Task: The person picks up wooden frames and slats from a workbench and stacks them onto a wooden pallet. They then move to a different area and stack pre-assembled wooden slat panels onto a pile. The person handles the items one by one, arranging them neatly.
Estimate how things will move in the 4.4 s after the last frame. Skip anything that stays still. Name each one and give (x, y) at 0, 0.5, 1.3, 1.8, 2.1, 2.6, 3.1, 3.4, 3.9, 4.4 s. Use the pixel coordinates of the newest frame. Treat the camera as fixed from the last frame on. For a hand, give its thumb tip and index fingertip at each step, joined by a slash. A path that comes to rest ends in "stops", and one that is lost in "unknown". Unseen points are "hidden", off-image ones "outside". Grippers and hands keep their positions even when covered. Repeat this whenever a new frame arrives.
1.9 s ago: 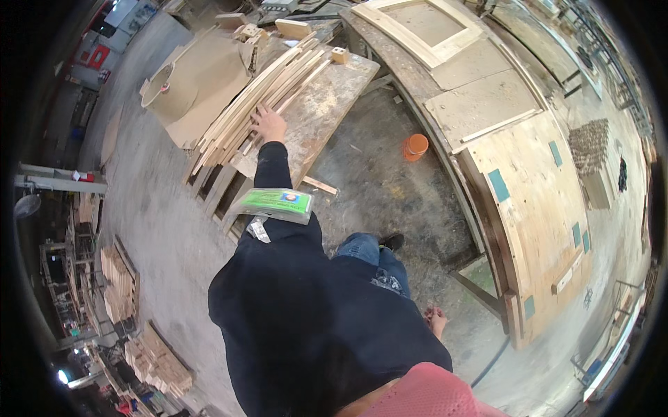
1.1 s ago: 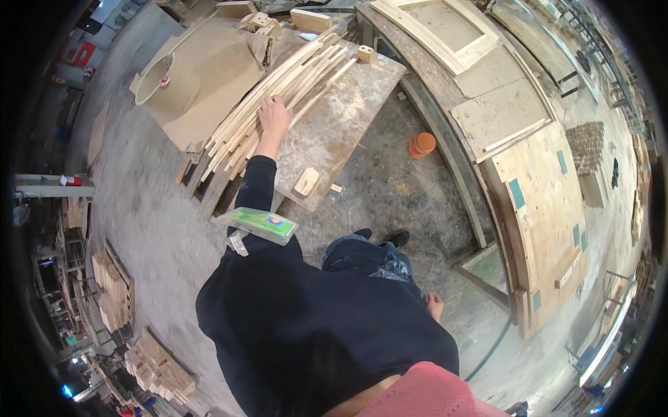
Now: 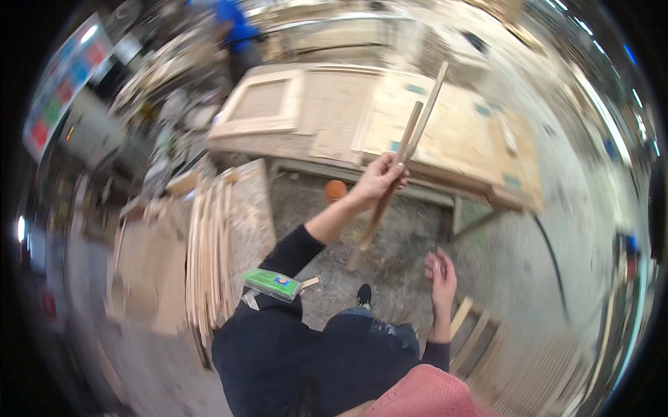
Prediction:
pair of thin wooden slats: (401, 162) (506, 348) (446, 411) (447, 414) (464, 416) (466, 416) (466, 416) (469, 416) hidden hidden
left hand: (402, 164)/(405, 163) (502, 336)/(500, 334) (433, 370)/(432, 365) (434, 371)/(432, 366) (436, 372)/(434, 367) (436, 373)/(435, 367) (430, 372)/(429, 367) (422, 367)/(419, 360) (357, 267)/(355, 262) (294, 169)/(288, 165)
right hand: (436, 263)/(439, 251) (488, 361)/(491, 358) outside/(443, 414) (440, 416)/(448, 413) outside outside/(467, 416) outside/(468, 415) (464, 413)/(469, 413) (454, 380)/(456, 377) (451, 308)/(451, 305)

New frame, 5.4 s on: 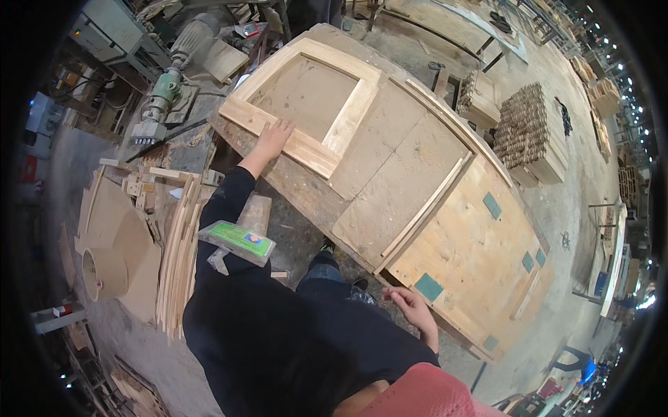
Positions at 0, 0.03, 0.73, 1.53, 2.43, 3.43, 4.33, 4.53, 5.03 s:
square wooden frame: (303, 102) (308, 103) (306, 140) (409, 159) (423, 407) outside outside stops
left hand: (281, 139)/(295, 121) (286, 140)/(300, 123) (295, 199)/(313, 172) (352, 181)/(369, 146) (480, 370)/(481, 358) outside outside outside outside
right hand: (395, 295)/(389, 291) (398, 289)/(391, 285) (393, 157)/(383, 161) (452, 220)/(441, 205) outside outside outside stops

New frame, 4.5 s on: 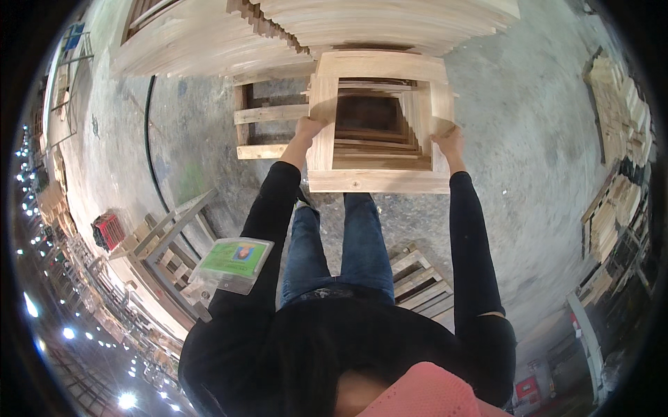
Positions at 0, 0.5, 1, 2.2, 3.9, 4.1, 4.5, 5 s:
left hand: (328, 119)/(315, 120) (328, 115)/(314, 118) (329, 123)/(312, 116) (282, 370)/(284, 376) (298, 373)/(298, 372) (275, 360)/(276, 360) (241, 350)/(242, 349) (230, 318)/(231, 316)
right hand: (429, 134)/(452, 125) (427, 129)/(448, 120) (430, 129)/(450, 118) (275, 207)/(271, 189) (300, 228)/(301, 217) (306, 233)/(309, 224) (306, 242)/(309, 233) (229, 289)/(223, 274)

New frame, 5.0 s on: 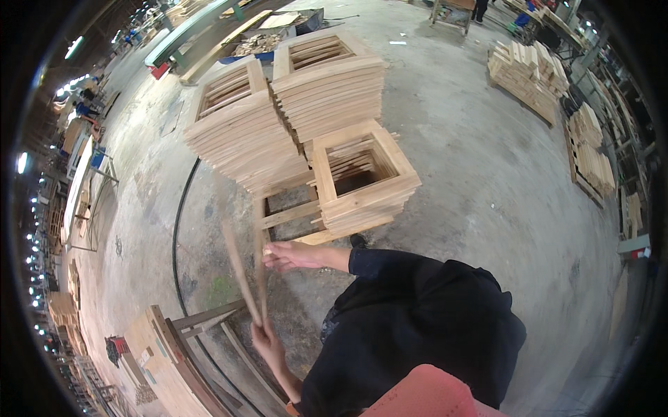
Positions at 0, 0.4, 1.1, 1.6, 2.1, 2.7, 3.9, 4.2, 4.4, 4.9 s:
pair of thin wooden slats: (248, 273) (304, 216) (301, 214) (301, 216) (300, 141) (357, 158) (362, 171) (364, 171) (359, 170) (367, 175)
left hand: (266, 322)/(267, 327) (286, 297)/(286, 296) (287, 299)/(290, 294) (281, 298)/(287, 293) (289, 300)/(288, 299) (292, 279)/(289, 278) (318, 308)/(312, 311) (317, 305)/(313, 309) (318, 303)/(315, 307) (318, 318)/(314, 321)
right hand: (271, 245)/(264, 252) (303, 206)/(291, 207) (292, 227)/(281, 226) (291, 232)/(282, 226) (324, 166)/(320, 158) (374, 161)/(364, 155) (379, 172)/(370, 168) (381, 173)/(373, 169) stops

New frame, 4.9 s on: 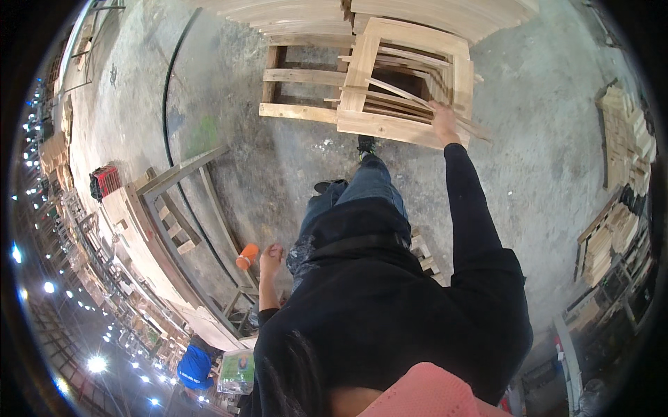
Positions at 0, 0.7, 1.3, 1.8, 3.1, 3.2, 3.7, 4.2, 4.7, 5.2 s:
pair of thin wooden slats: (415, 100) (416, 90) (413, 55) (398, 108) (401, 130) (403, 130) (404, 131) (396, 124) hidden hidden
left hand: (282, 242)/(278, 239) (284, 238)/(281, 234) (285, 252)/(283, 251) (278, 241)/(276, 239) (280, 245)/(277, 241) (279, 246)/(276, 241) (280, 245)/(277, 241) (286, 239)/(283, 235) (293, 250)/(292, 243) (285, 259)/(285, 254)
right hand: (437, 111)/(428, 101) (432, 98)/(428, 90) (426, 55)/(420, 45) (400, 110)/(398, 102) (396, 130)/(392, 126) (396, 131)/(393, 126) (397, 132)/(394, 128) (392, 123)/(388, 109) (358, 134)/(362, 128) (296, 167)/(296, 159)

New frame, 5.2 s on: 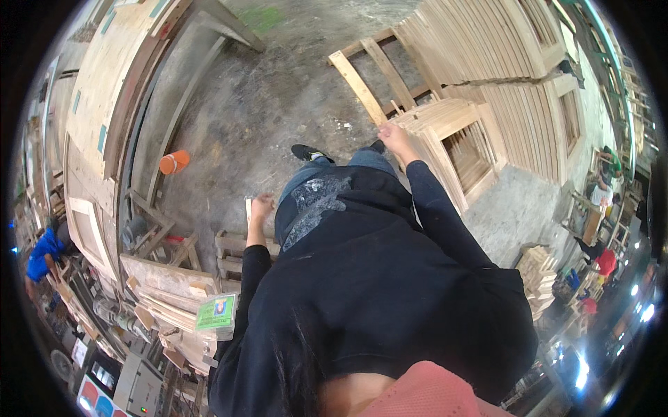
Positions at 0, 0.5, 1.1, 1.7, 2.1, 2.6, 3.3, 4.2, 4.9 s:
square wooden frame: (89, 236) (89, 236) (89, 236) (86, 229) (84, 222) (87, 221) (66, 214) (339, 17) (481, 153)
left hand: (276, 196)/(274, 191) (239, 179)/(239, 171) (196, 212)/(196, 208) (99, 217)/(92, 215) (105, 236)/(93, 229) (97, 224)/(90, 220) (62, 220)/(69, 216) (260, 81)/(289, 49) (431, 179)/(446, 168)
right hand: (377, 133)/(378, 127) (363, 121)/(371, 120) (221, 63)/(229, 64) (218, 108)/(230, 106) (234, 142)/(242, 142) (221, 133)/(225, 131) (257, 145)/(263, 146) (396, 202)/(398, 197) (462, 230)/(465, 227)

